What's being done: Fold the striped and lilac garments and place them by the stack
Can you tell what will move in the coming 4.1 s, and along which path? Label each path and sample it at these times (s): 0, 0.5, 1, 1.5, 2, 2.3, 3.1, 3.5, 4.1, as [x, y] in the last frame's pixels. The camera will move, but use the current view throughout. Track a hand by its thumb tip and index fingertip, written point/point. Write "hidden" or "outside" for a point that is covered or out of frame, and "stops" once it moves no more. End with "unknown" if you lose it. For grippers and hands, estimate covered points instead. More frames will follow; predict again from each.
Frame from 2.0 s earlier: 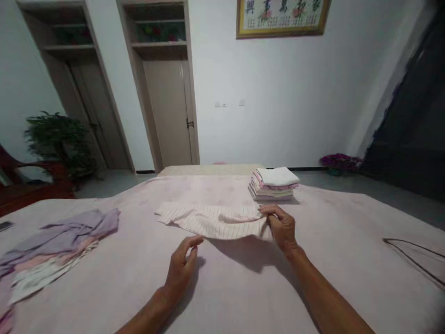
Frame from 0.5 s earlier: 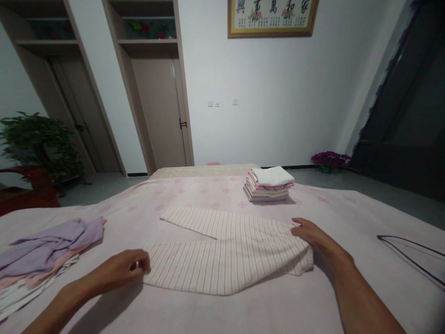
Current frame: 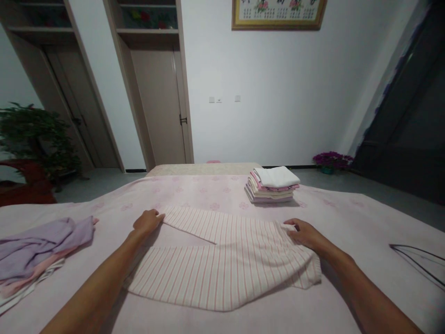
pink and white striped pants: [228, 257] [237, 244] [233, 249] [229, 250] [228, 261] [229, 262] [223, 261] [226, 259] [229, 257]
left hand: [163, 214]/[159, 217] [160, 193]/[157, 195] [147, 243]/[136, 247] [131, 253]/[126, 256] [136, 259]/[136, 253] [207, 283]/[212, 259] [151, 287]/[157, 258] [148, 283]/[151, 257] [147, 282]/[151, 258]
right hand: [290, 233]/[285, 226] [282, 209]/[283, 202] [289, 240]/[286, 232] [300, 250]/[298, 238] [294, 236]/[290, 227] [251, 251]/[247, 233] [266, 246]/[265, 231] [276, 240]/[278, 228] [270, 231]/[269, 222]

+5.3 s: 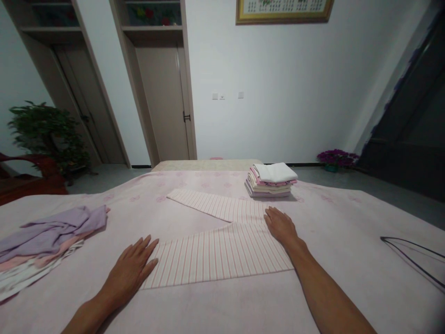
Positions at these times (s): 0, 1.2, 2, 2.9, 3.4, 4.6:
left hand: [155, 260]/[158, 242] [154, 261]/[157, 242] [218, 268]/[225, 244] [220, 272]/[226, 246] [202, 232]/[201, 219] [171, 228]/[171, 213]
right hand: [267, 216]/[266, 212] [267, 216]/[266, 212] [267, 216]/[266, 211] [237, 203]/[237, 199] [234, 210]/[229, 211] [278, 254]/[266, 250]

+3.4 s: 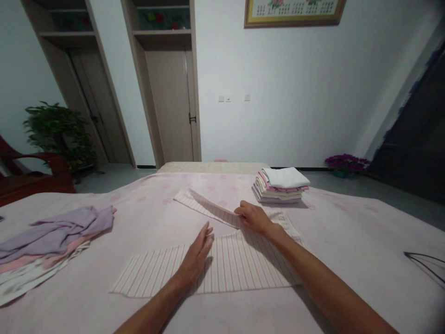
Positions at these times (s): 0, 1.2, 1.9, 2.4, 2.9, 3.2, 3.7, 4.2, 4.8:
pink and white striped pants: [228, 249] [233, 258] [226, 259] [218, 262] [215, 264] [215, 267] [222, 267] [221, 248] [223, 248]
left hand: [211, 239]/[209, 224] [180, 235]/[179, 218] [172, 247]/[177, 244] [127, 266]/[130, 264] [122, 279]/[123, 278] [112, 286]/[117, 288] [134, 259]/[130, 262] unknown
right hand: [243, 216]/[238, 217] [292, 267]/[279, 261] [295, 266]/[280, 258] [295, 266]/[280, 259] [301, 263]/[289, 259] [303, 268]/[295, 269] [301, 245]/[301, 241] [300, 228]/[300, 226] [296, 253]/[291, 251]

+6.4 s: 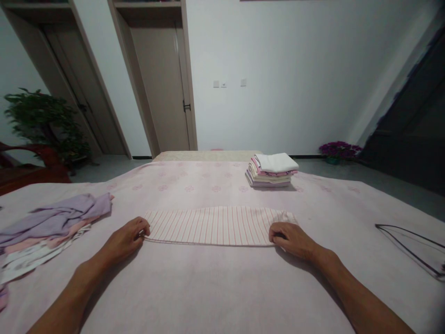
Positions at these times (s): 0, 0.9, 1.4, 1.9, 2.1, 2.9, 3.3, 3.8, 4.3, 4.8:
pink and white striped pants: [214, 226] [213, 226] [219, 226] [220, 227] [220, 226] [220, 226] [220, 226] [221, 227] [222, 226] [231, 230]
left hand: [138, 239]/[146, 235] [143, 232]/[148, 231] [149, 233]/[152, 229] [159, 232]/[162, 226] [163, 229]/[162, 221] [163, 228]/[160, 229] [165, 231]/[160, 234] [165, 232]/[162, 235] [196, 216]/[197, 217] [233, 212]/[232, 212]
right hand: [278, 240]/[275, 244] [276, 236]/[274, 242] [286, 214]/[281, 213] [294, 213]/[290, 216] [294, 212]/[290, 217] [294, 213]/[289, 216] [293, 216]/[293, 214] [291, 216]/[288, 210] unknown

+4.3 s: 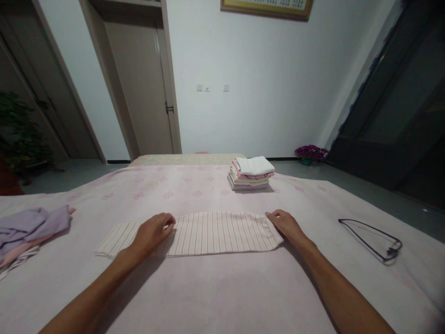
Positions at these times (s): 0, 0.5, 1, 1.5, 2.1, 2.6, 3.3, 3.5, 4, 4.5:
pink and white striped pants: [200, 233] [210, 236] [208, 238] [206, 235] [210, 234] [211, 235] [198, 230] [194, 231] [196, 232] [197, 233]
left hand: [171, 225]/[173, 225] [212, 217]/[211, 217] [215, 217]/[210, 226] [216, 217]/[215, 218] [214, 209]/[215, 207] [214, 209]/[215, 206] [227, 226]/[232, 217] [226, 231]/[231, 218] [219, 264]/[228, 242] [176, 229]/[180, 221]

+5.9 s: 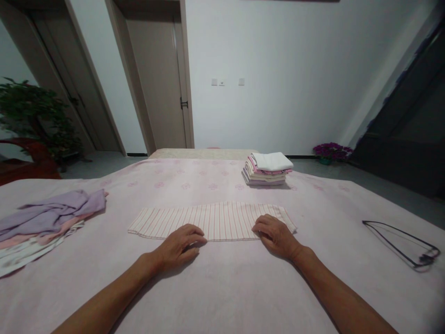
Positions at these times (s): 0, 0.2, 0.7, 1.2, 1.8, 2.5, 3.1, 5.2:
pink and white striped pants: [214, 222] [214, 222] [214, 220] [214, 219] [214, 222] [212, 222] [212, 222] [238, 221]
left hand: [199, 249]/[207, 243] [203, 235]/[208, 236] [222, 235]/[228, 220] [221, 246]/[228, 227] [176, 230]/[179, 214] [150, 217]/[138, 212] unknown
right hand: [265, 234]/[255, 234] [268, 237]/[259, 238] [258, 233]/[260, 240] [260, 220]/[261, 207] [260, 221]/[261, 208] [260, 221]/[260, 207] [262, 220]/[262, 209] [221, 230]/[221, 215]

